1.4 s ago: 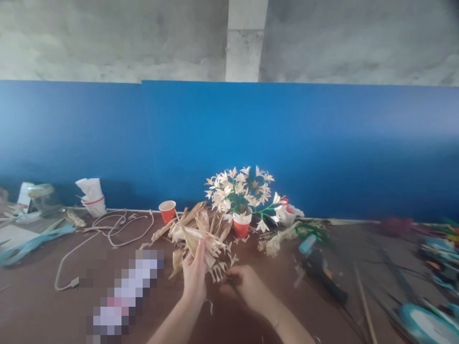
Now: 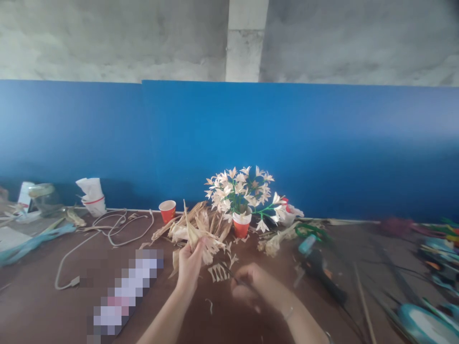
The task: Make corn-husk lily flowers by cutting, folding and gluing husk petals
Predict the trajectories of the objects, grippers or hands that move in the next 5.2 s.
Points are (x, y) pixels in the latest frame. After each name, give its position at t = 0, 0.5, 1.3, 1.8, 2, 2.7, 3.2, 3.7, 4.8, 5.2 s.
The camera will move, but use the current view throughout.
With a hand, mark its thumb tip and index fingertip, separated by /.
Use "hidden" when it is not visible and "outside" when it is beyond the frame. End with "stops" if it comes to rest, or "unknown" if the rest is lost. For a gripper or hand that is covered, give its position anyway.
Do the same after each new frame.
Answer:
dried corn husk piece: (194, 237) (202, 238) (209, 241) (199, 243) (197, 246) (198, 247) (198, 247) (198, 244) (204, 243) (201, 241)
left hand: (207, 237)/(207, 239) (213, 241)/(214, 242) (219, 246)/(220, 249) (206, 239)/(207, 239) (207, 240)/(206, 238) (208, 243)/(210, 241) (208, 241)/(209, 239) (208, 240)/(209, 244) (216, 244)/(215, 246) (213, 241)/(213, 241)
right hand: (231, 290)/(234, 292) (235, 284)/(237, 292) (238, 294)/(238, 295) (233, 293)/(236, 293) (226, 293)/(231, 293) (223, 286)/(227, 286) (223, 286)/(229, 287) (222, 287)/(230, 288) (231, 289)/(233, 294) (230, 289)/(233, 297)

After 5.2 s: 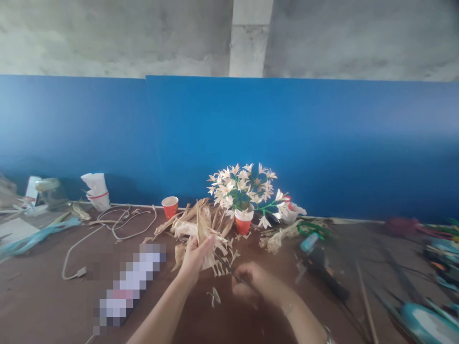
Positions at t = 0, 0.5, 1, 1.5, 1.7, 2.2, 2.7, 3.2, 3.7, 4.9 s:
dried corn husk piece: (203, 236) (205, 236) (205, 236) (200, 235) (198, 237) (196, 240) (194, 242) (194, 242) (199, 239) (208, 239)
small dark scissors: (236, 276) (239, 281) (239, 281) (238, 278) (235, 278) (231, 280) (229, 281) (227, 281) (237, 275) (239, 275)
left hand: (215, 237)/(214, 236) (216, 237)/(216, 238) (216, 237)/(216, 238) (212, 235)/(211, 236) (209, 234)/(208, 238) (205, 236)/(206, 238) (204, 235)/(204, 240) (203, 236)/(203, 238) (208, 234)/(208, 237) (219, 241)/(219, 244)
right hand: (232, 283)/(235, 292) (232, 296)/(233, 296) (232, 297)/(235, 296) (230, 293)/(234, 292) (228, 292)/(231, 291) (220, 292)/(227, 293) (214, 292)/(223, 292) (212, 293)/(221, 291) (232, 290)/(234, 292) (237, 292)/(237, 291)

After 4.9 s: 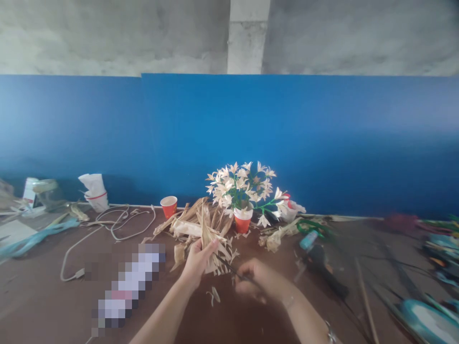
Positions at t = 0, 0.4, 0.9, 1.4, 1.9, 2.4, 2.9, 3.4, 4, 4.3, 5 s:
dried corn husk piece: (207, 238) (206, 235) (197, 236) (196, 237) (197, 237) (197, 232) (202, 230) (208, 230) (206, 229) (207, 230) (199, 229)
small dark scissors: (238, 274) (239, 273) (225, 272) (227, 273) (227, 273) (226, 270) (232, 274) (235, 275) stops
left hand: (218, 240)/(218, 243) (213, 237)/(212, 242) (203, 236)/(205, 243) (203, 236)/(203, 246) (204, 235)/(204, 243) (206, 234)/(207, 239) (211, 234)/(212, 237) (214, 238)/(215, 242) (212, 237)/(208, 248) (212, 237)/(208, 248) (207, 234)/(205, 248)
right hand: (236, 291)/(237, 290) (236, 286)/(237, 286) (218, 283)/(223, 287) (217, 280)/(223, 284) (217, 279)/(223, 284) (219, 281)/(226, 283) (223, 285)/(231, 287) (229, 289)/(234, 289) (230, 296)/(233, 295) (230, 296)/(232, 295) (226, 291)/(231, 291)

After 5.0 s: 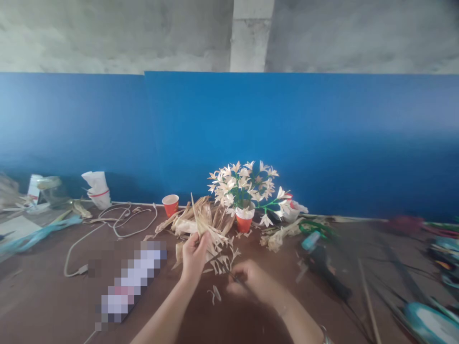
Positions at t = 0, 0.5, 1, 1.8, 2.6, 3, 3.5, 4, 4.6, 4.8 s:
dried corn husk piece: (200, 227) (197, 229) (199, 229) (192, 234) (207, 229) (209, 229) (212, 231) (211, 231) (195, 227) (191, 227)
small dark scissors: (235, 277) (233, 278) (234, 279) (223, 283) (238, 275) (240, 278) (238, 276) (240, 275) (238, 273) (234, 274)
left hand: (208, 233)/(206, 246) (206, 233)/(204, 247) (207, 233)/(205, 247) (201, 235)/(204, 242) (214, 235)/(215, 240) (216, 237)/(216, 242) (219, 238)/(220, 243) (216, 237)/(215, 245) (204, 230)/(203, 235) (200, 231)/(200, 239)
right hand: (227, 290)/(232, 290) (223, 289)/(229, 291) (224, 289)/(230, 290) (208, 292)/(218, 290) (231, 286)/(234, 288) (232, 289)/(235, 291) (231, 289)/(234, 290) (233, 287)/(236, 287) (236, 288)/(236, 287) (230, 289)/(234, 289)

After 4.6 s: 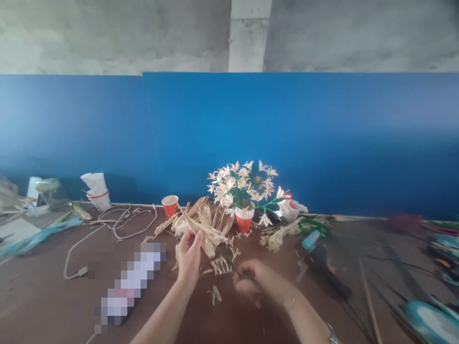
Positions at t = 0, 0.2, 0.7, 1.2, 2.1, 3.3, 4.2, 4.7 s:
dried corn husk piece: (195, 227) (191, 228) (197, 233) (197, 233) (200, 231) (212, 233) stops
left hand: (204, 231)/(203, 236) (200, 231)/(199, 239) (207, 236)/(206, 246) (207, 236)/(206, 242) (207, 233)/(205, 245) (216, 236)/(212, 245) (216, 242)/(210, 247) (214, 242)/(215, 244)
right hand: (237, 288)/(237, 287) (230, 290)/(234, 290) (224, 284)/(228, 284) (224, 281)/(228, 281) (221, 282)/(229, 283) (228, 289)/(235, 289) (233, 286)/(235, 286) (236, 284)/(238, 289)

